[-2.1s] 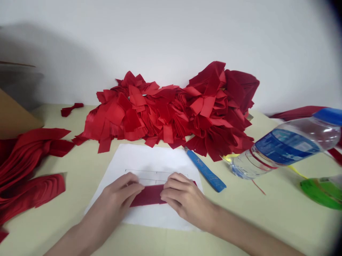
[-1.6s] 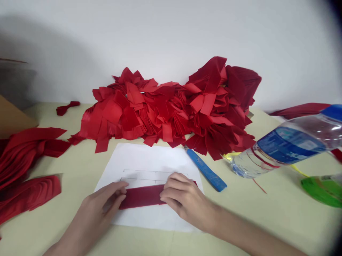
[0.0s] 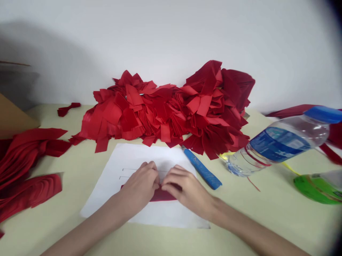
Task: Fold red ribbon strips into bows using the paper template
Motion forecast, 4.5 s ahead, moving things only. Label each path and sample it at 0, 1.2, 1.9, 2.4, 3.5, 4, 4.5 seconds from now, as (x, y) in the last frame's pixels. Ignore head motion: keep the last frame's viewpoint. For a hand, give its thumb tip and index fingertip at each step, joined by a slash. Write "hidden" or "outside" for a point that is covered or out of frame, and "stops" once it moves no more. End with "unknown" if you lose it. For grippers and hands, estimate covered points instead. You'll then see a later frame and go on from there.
dark red ribbon strip: (160, 194) (161, 191) (161, 184) (165, 184) (166, 200) stops
left hand: (152, 182)/(157, 191) (157, 183)/(161, 189) (156, 178)/(161, 184) (158, 195)/(163, 190) (159, 199)/(165, 209) (155, 192)/(162, 202) (159, 191)/(161, 199)
right hand: (163, 185)/(162, 190) (164, 185)/(164, 188) (164, 184)/(164, 181) (189, 181)/(187, 180) (172, 202)/(170, 208) (171, 194)/(168, 198) (171, 194)/(168, 197)

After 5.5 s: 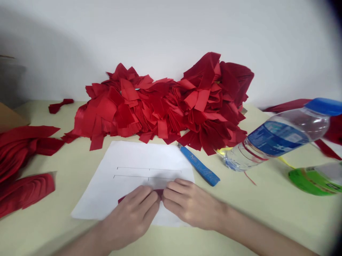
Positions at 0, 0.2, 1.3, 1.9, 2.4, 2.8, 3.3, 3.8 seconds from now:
dark red ribbon strip: (160, 193) (160, 194) (161, 192) (158, 190) (158, 191) (160, 192) (157, 188) (154, 173)
left hand: (153, 207)/(161, 205) (152, 206)/(158, 208) (154, 187)/(156, 196) (152, 190)/(154, 194) (150, 195)/(151, 204) (151, 191)/(151, 199) (152, 187)/(153, 194) (154, 174)/(156, 180)
right hand: (167, 202)/(170, 204) (168, 204)/(171, 204) (167, 190)/(167, 193) (162, 187)/(166, 189) (166, 198)/(169, 199) (159, 196)/(165, 191) (160, 186)/(164, 186) (186, 155)/(183, 146)

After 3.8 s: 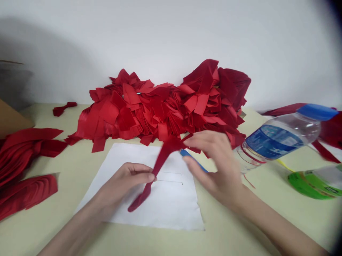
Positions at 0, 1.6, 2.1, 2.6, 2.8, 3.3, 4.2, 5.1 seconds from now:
dark red ribbon strip: (154, 174) (161, 196) (161, 197) (160, 190) (160, 188) (155, 183) (155, 179) (156, 180)
thin red thread: (249, 181) hidden (268, 185) (223, 193) (199, 197) (161, 173) (169, 177) (164, 177)
clear water bottle with blue label: (270, 141) (270, 141) (265, 141) (279, 149) (285, 165) (263, 166) (265, 156) (266, 156)
left hand: (155, 175)/(157, 181) (160, 196)/(165, 201) (160, 195)/(166, 200) (161, 186)/(165, 192) (159, 186)/(168, 184) (154, 182)/(158, 182) (156, 176)/(160, 179) (158, 176)/(162, 179)
right hand: (185, 157)/(183, 148) (245, 172)/(244, 166) (275, 172)/(276, 180) (233, 205)/(230, 207) (188, 181)/(185, 188) (161, 165)/(158, 174) (172, 178)/(178, 180) (162, 176)/(161, 180)

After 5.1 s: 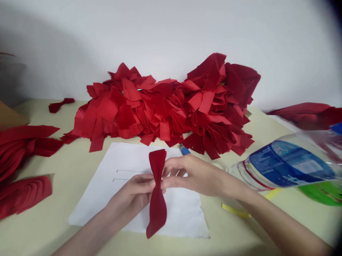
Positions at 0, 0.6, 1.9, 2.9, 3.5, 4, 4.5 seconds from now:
dark red ribbon strip: (158, 185) (157, 182) (157, 177) (160, 181) (156, 180) (152, 185) (158, 225)
thin red thread: (168, 185) (163, 186) (224, 188) (233, 191) (162, 179) (161, 183) hidden
left hand: (160, 181)/(164, 184) (157, 176)/(158, 179) (159, 176)/(158, 180) (161, 181)/(159, 179) (156, 177)/(161, 181) (152, 179)/(156, 180) (156, 230)/(169, 202)
right hand: (165, 181)/(164, 185) (162, 179)/(162, 188) (161, 178)/(162, 184) (165, 177)/(168, 184) (166, 176)/(169, 182) (165, 182)/(169, 191) (171, 209)/(164, 205)

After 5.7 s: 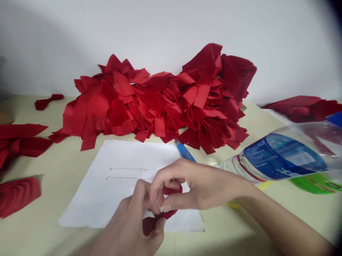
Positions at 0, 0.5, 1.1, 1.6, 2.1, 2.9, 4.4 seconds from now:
dark red ribbon strip: (160, 215) (158, 213) (151, 213) (149, 193) (146, 180) (154, 216) (158, 228)
thin red thread: (160, 207) (163, 199) (153, 199) (155, 188) (156, 176) hidden hidden
left hand: (162, 219)/(155, 205) (162, 212)/(152, 201) (161, 209)/(147, 200) (154, 183)/(131, 176) (146, 173)/(135, 165) (157, 207)/(152, 189) (167, 227)/(161, 206)
right hand: (164, 209)/(154, 208) (172, 204)/(162, 199) (162, 192)/(158, 199) (168, 187)/(151, 192) (170, 175)/(163, 181) (167, 196)/(165, 196) (173, 212)/(168, 214)

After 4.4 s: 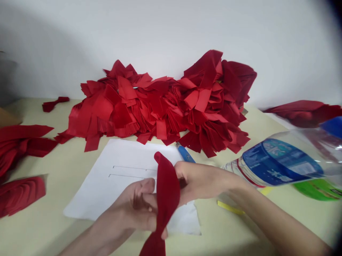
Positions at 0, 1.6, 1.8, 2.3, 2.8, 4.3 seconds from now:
dark red ribbon strip: (159, 229) (185, 230) (186, 242) (160, 192) (158, 189) (154, 183)
thin red thread: hidden hidden hidden hidden (164, 186) (166, 173)
left hand: (167, 227)/(162, 208) (175, 235)/(167, 225) (176, 248)/(165, 234) (162, 189)/(155, 185) (161, 184)/(159, 182) (160, 179)/(158, 190)
right hand: (173, 213)/(169, 215) (188, 233)/(195, 239) (186, 219)/(186, 236) (170, 191)/(174, 204) (166, 186)/(167, 192) (173, 164)/(175, 173)

